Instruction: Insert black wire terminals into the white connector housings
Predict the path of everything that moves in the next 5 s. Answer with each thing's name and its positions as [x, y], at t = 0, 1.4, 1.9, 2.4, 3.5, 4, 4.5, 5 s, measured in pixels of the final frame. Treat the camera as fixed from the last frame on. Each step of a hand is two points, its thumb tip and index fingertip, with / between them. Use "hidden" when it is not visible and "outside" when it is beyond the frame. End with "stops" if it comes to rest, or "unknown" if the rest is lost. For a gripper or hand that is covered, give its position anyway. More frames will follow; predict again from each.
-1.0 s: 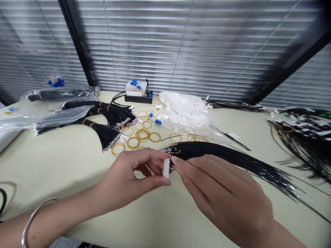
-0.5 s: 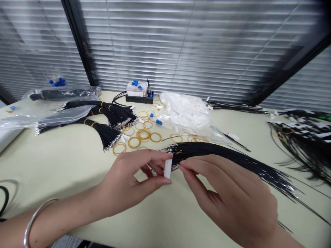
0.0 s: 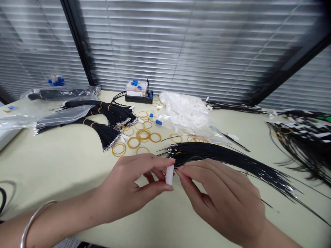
white connector housing: [170, 175] [167, 160] [149, 142] [154, 154] [150, 145] [152, 147] [160, 156] [164, 159]
black wire with terminal: [177, 170] [182, 171] [200, 154] [221, 168] hidden hidden hidden hidden
black wire with terminal: hidden hidden hidden hidden hidden hidden [185, 157] [177, 167]
left hand: [171, 186]/[177, 165] [167, 179]/[171, 145] [155, 150]/[154, 136] [157, 161]/[157, 147] [155, 151]/[154, 139] [157, 153]/[156, 141] [163, 165]/[165, 148] [166, 170]/[170, 150]
right hand: [182, 171]/[183, 175] [183, 167]/[191, 186] unknown

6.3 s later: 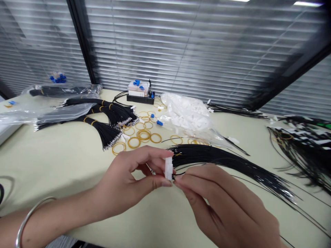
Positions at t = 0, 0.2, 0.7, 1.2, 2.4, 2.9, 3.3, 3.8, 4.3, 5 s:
white connector housing: [169, 168] [169, 170] [155, 146] [158, 149] [159, 151] [160, 153] [161, 154] [167, 161] [168, 164] [168, 166]
black wire with terminal: hidden hidden hidden [224, 188] [202, 193] [192, 184] [185, 178] [177, 171] [177, 174] [177, 176]
left hand: [171, 179]/[173, 156] [172, 181]/[174, 159] [160, 156]/[159, 140] [162, 157]/[160, 141] [163, 162]/[161, 143] [163, 163]/[163, 146] [164, 164]/[163, 145] [167, 173]/[170, 151] [169, 176]/[173, 154] [170, 178]/[172, 156]
right hand: [185, 182]/[179, 183] [185, 182]/[179, 187] [183, 177]/[177, 177] [177, 183]/[171, 186] [181, 194]/[183, 203] unknown

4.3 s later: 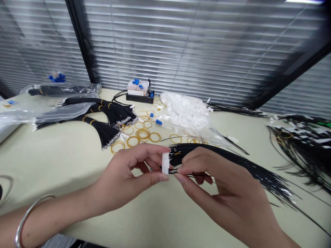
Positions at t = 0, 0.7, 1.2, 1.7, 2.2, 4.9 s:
white connector housing: [165, 163] [166, 165] [166, 165] [166, 167] [167, 168] [152, 145]
left hand: [167, 175]/[171, 153] [168, 176]/[170, 155] [169, 177]/[170, 155] [168, 179]/[171, 157] [168, 176]/[172, 157] [156, 154]/[155, 138]

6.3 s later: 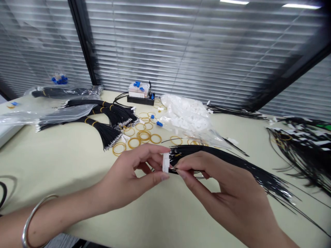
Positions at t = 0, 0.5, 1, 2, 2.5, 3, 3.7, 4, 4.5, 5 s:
black wire with terminal: [198, 174] [197, 172] [198, 178] [199, 181] [198, 180] [202, 180] [174, 177] [198, 175] [204, 171] hidden
left hand: [167, 175]/[170, 153] [168, 174]/[170, 154] [164, 172]/[170, 155] [163, 172]/[171, 155] [164, 172]/[171, 156] [168, 173]/[168, 155] [168, 179]/[170, 159] [167, 172]/[168, 153] [163, 170]/[163, 161] [167, 173]/[166, 160]
right hand: [184, 167]/[179, 170] [182, 169]/[177, 170] [184, 171]/[178, 174] [184, 172]/[178, 178] [182, 172]/[174, 175] [188, 172]/[179, 169] [189, 176]/[194, 192] [183, 176]/[181, 162] [197, 167]/[191, 169] [216, 165]/[200, 153]

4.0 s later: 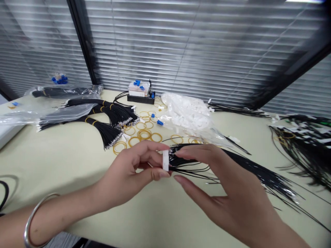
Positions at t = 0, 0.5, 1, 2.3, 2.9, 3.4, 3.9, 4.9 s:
white connector housing: [165, 161] [162, 163] [167, 161] [158, 153] [160, 154] [162, 157] [161, 155] [154, 146]
black wire with terminal: [199, 174] [206, 169] hidden hidden hidden hidden hidden hidden
black wire with terminal: hidden hidden hidden hidden [175, 168] [188, 167] [206, 165] hidden
left hand: [167, 171]/[169, 151] [164, 168]/[164, 160] [168, 172]/[167, 159] [163, 161]/[162, 144] [165, 164]/[167, 143] [165, 168]/[167, 146] [163, 165]/[165, 146] [160, 153]/[158, 139]
right hand: [184, 174]/[182, 160] [199, 166]/[192, 167] [217, 163]/[202, 151] [176, 167]/[175, 173] [183, 170]/[176, 170] unknown

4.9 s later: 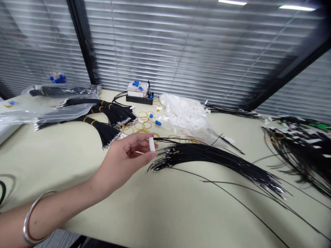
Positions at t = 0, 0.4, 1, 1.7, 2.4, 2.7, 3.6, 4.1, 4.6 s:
white connector housing: [152, 145] [159, 152] [163, 158] [163, 159] [164, 163] [164, 161] [156, 148] [157, 149] [159, 153]
black wire with terminal: hidden hidden [201, 173] [201, 175] [198, 178] [194, 176] hidden hidden hidden
left hand: [158, 151]/[156, 138] [163, 163]/[163, 142] [165, 171]/[168, 147] [165, 173]/[169, 147] [166, 178]/[173, 153] [166, 172]/[168, 151] [161, 155]/[159, 139] [161, 159]/[159, 141] [163, 164]/[162, 143]

